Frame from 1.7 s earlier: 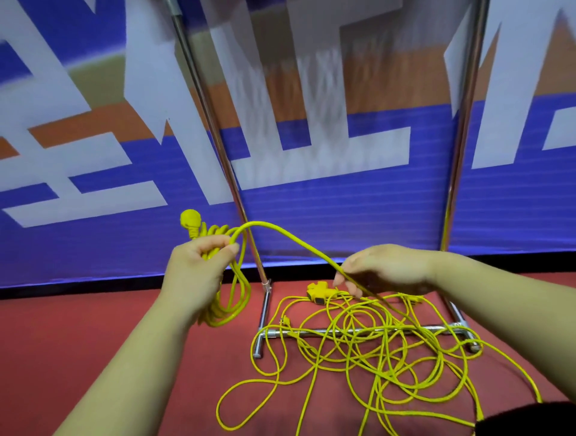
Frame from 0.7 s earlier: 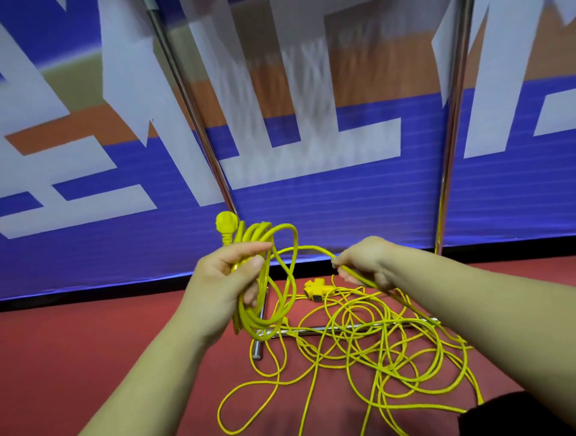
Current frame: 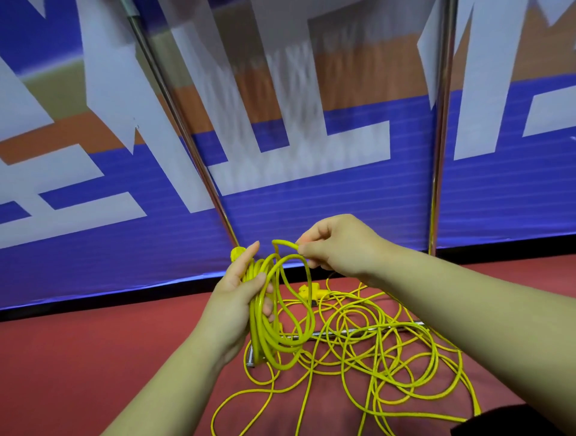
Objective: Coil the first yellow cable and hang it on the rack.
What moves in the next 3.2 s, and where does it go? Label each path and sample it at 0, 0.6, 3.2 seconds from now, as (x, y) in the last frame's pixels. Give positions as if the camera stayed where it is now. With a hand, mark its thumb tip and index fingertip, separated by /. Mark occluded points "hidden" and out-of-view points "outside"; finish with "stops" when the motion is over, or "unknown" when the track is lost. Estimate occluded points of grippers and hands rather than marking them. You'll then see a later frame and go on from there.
yellow extension cable: (265, 310) (256, 311) (277, 325)
left hand: (266, 274)/(262, 241) (249, 259)/(248, 242) (301, 302)/(302, 283)
right hand: (300, 247)/(298, 250) (271, 290)/(261, 283) (330, 249)/(322, 247)

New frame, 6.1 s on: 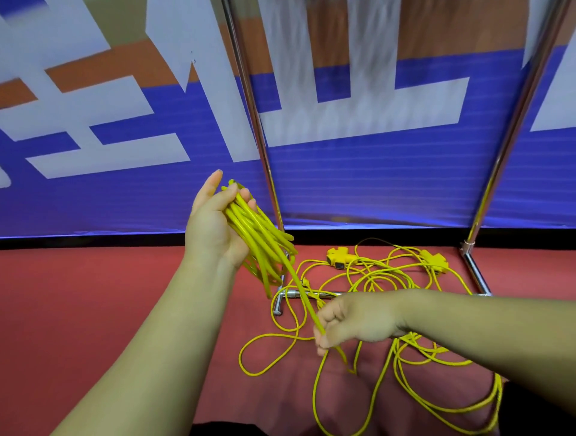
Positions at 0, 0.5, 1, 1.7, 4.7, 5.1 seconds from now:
yellow extension cable: (256, 238) (251, 248) (302, 258) (345, 262) (269, 247) (270, 206)
left hand: (238, 187)/(224, 169) (254, 206)/(251, 174) (316, 222)/(317, 198) (361, 234)/(360, 210) (259, 209)/(254, 187) (250, 154)/(242, 127)
right hand: (359, 348)/(356, 351) (369, 213)/(383, 217) (395, 200)/(372, 190) (390, 187)/(390, 183) unknown

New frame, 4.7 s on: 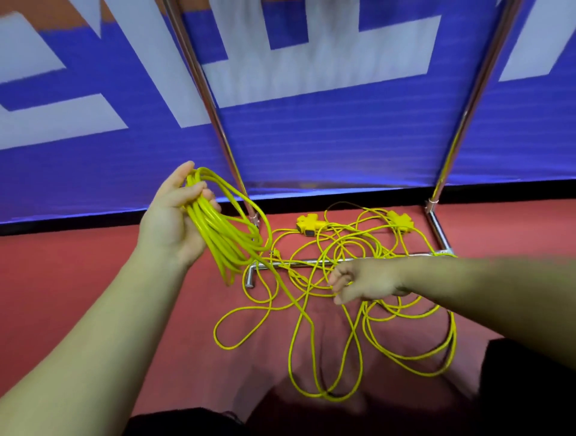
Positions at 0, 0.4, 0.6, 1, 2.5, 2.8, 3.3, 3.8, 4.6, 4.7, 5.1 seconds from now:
yellow extension cable: (222, 232) (209, 190) (145, 176) (180, 246) (316, 254) (319, 253) (304, 248) (252, 216) (190, 233) (195, 236) (219, 245)
left hand: (205, 189)/(196, 163) (171, 125)/(154, 86) (95, 107)/(65, 64) (152, 198)/(138, 159) (331, 224)/(336, 179) (352, 230)/(348, 178) (328, 213)/(328, 172) (236, 162)/(224, 127) (182, 186)/(172, 162) (194, 190)/(183, 166) (233, 209)/(231, 189)

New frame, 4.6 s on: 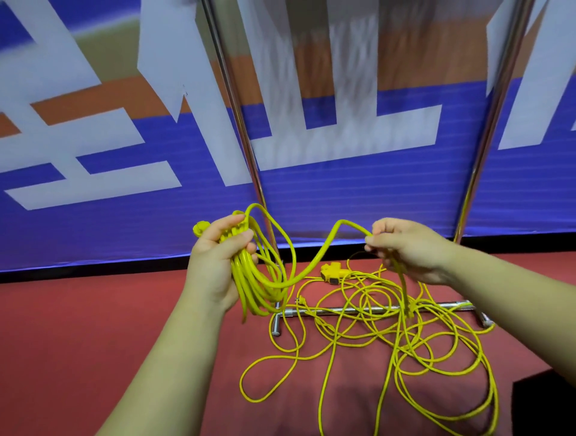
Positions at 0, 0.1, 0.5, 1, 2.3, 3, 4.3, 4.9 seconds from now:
yellow extension cable: (252, 272) (258, 274) (277, 283) (316, 314) (254, 274) (350, 295) (355, 297) (319, 267)
left hand: (251, 234)/(245, 216) (260, 237)/(254, 219) (290, 253)/(289, 237) (358, 269)/(350, 276) (244, 235)/(232, 218) (367, 271)/(359, 231) (377, 266)/(375, 223) (319, 231)/(313, 201)
right hand: (367, 243)/(376, 238) (376, 234)/(385, 230) (391, 270)/(387, 260) (372, 247)/(375, 238) (382, 247)/(377, 251) (376, 219)/(373, 214) (383, 227)/(378, 217) (369, 269)/(380, 252)

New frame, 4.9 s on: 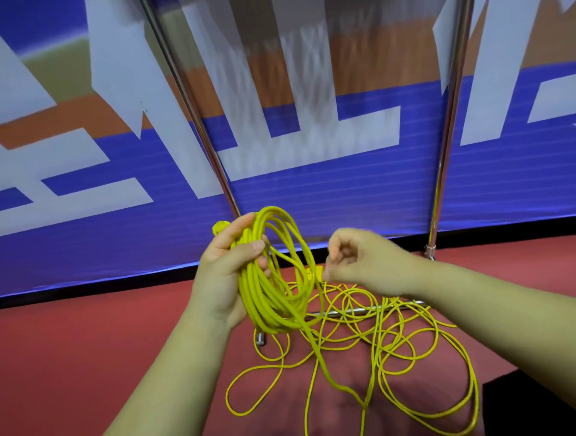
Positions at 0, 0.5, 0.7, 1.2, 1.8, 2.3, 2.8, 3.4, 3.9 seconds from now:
yellow extension cable: (268, 283) (228, 279) (210, 281) (210, 295) (283, 313) (235, 292) (220, 293) (265, 291) (306, 297)
left hand: (265, 247)/(260, 216) (208, 239)/(197, 216) (188, 241)/(175, 221) (227, 264)/(225, 242) (308, 277)/(310, 253) (239, 243)/(240, 234) (209, 257)/(191, 238) (279, 268)/(264, 222) (322, 272)/(305, 230)
right hand: (324, 279)/(334, 261) (291, 341)/(300, 320) unknown

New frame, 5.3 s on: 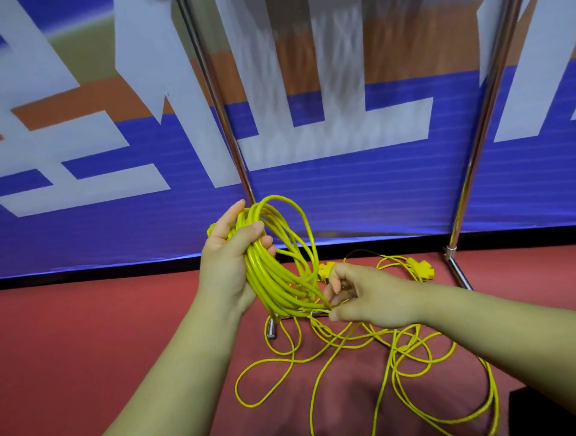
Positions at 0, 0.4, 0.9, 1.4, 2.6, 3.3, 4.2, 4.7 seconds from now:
yellow extension cable: (277, 270) (243, 272) (266, 299) (310, 312) (239, 268) (318, 297) (336, 287) (319, 296)
left hand: (262, 226)/(246, 200) (222, 230)/(207, 211) (289, 260)/(290, 246) (342, 273)/(340, 264) (222, 236)/(201, 219) (338, 274)/(330, 227) (349, 261)/(334, 212) unknown
right hand: (333, 317)/(339, 292) (320, 304)/(328, 290) (336, 261)/(342, 247) (342, 255)/(350, 239) (376, 248)/(367, 251) (360, 231)/(356, 232) (366, 212)/(359, 193) (348, 215)/(332, 213)

